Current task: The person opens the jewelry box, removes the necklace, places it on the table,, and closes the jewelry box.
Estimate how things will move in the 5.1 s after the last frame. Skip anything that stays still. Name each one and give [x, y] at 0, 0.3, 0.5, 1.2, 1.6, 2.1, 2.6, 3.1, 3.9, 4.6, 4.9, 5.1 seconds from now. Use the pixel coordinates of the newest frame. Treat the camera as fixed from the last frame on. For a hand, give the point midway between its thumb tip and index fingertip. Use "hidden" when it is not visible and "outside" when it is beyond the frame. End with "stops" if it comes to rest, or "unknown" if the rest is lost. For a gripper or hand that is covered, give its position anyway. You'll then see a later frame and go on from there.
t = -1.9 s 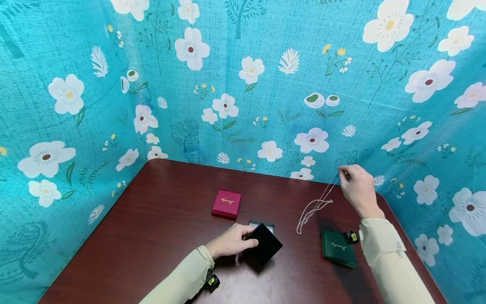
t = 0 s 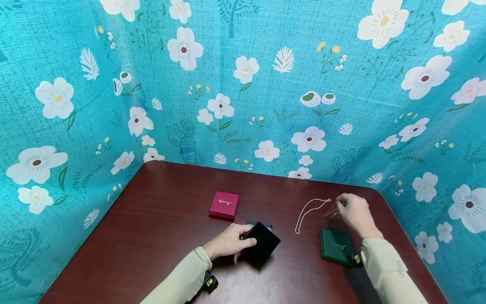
silver pendant necklace: [333, 212] [341, 207] [340, 208] [333, 214] [332, 214] [326, 219] stops
black foam insert: [262, 241] [261, 237] [261, 237] [259, 232] [258, 228] [260, 227] [260, 227] [262, 227] [268, 225] [266, 228] [264, 230] [262, 231]
green jewelry box base: [265, 226] [265, 226] [265, 226] [265, 226] [265, 226] [265, 226] [265, 226] [265, 226] [257, 242] stops
left hand: [261, 241] [257, 240] [256, 240] [251, 235] [249, 232] [251, 232] [252, 232] [258, 232] [255, 233] [255, 237] stops
right hand: [343, 201] [327, 218] [323, 223] [310, 235] [310, 235] [299, 226] [278, 215] [272, 222] [278, 221] [274, 222] [272, 223] [270, 224]

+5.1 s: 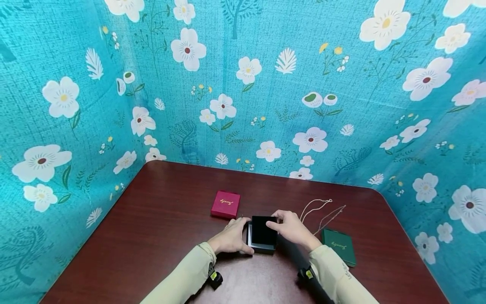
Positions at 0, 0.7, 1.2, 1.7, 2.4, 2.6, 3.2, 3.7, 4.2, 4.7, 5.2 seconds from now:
right hand: [272, 224] [269, 227] [269, 227] [269, 228] [268, 226] [268, 227] [269, 228] [268, 232] stops

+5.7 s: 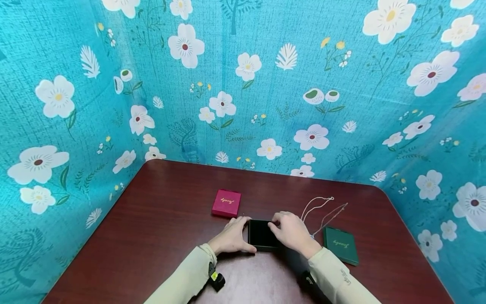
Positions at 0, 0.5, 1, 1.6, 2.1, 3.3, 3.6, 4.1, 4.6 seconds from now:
green jewelry box lid: [341, 245] [341, 245] [335, 247] [335, 245] [335, 244] [319, 237] [310, 238] [300, 236] [285, 232]
right hand: [275, 226] [296, 225] [329, 231] [337, 242] [338, 247] [323, 237] [315, 237] [303, 235] [288, 231]

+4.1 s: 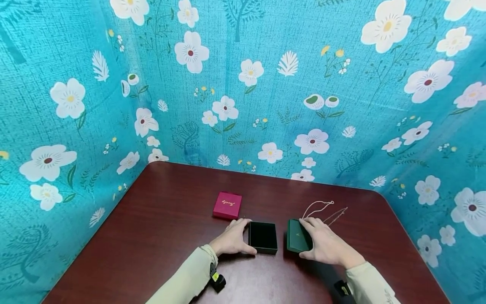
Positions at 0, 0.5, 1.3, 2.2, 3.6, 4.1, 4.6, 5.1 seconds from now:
green jewelry box lid: [300, 236] [285, 232] [274, 230] [270, 232] [262, 234] stops
green jewelry box base: [263, 239] [262, 239] [258, 240] [256, 240] [251, 238] [250, 239] hidden hidden
right hand: [303, 237] [288, 233] [278, 231] [275, 232] [266, 235] stops

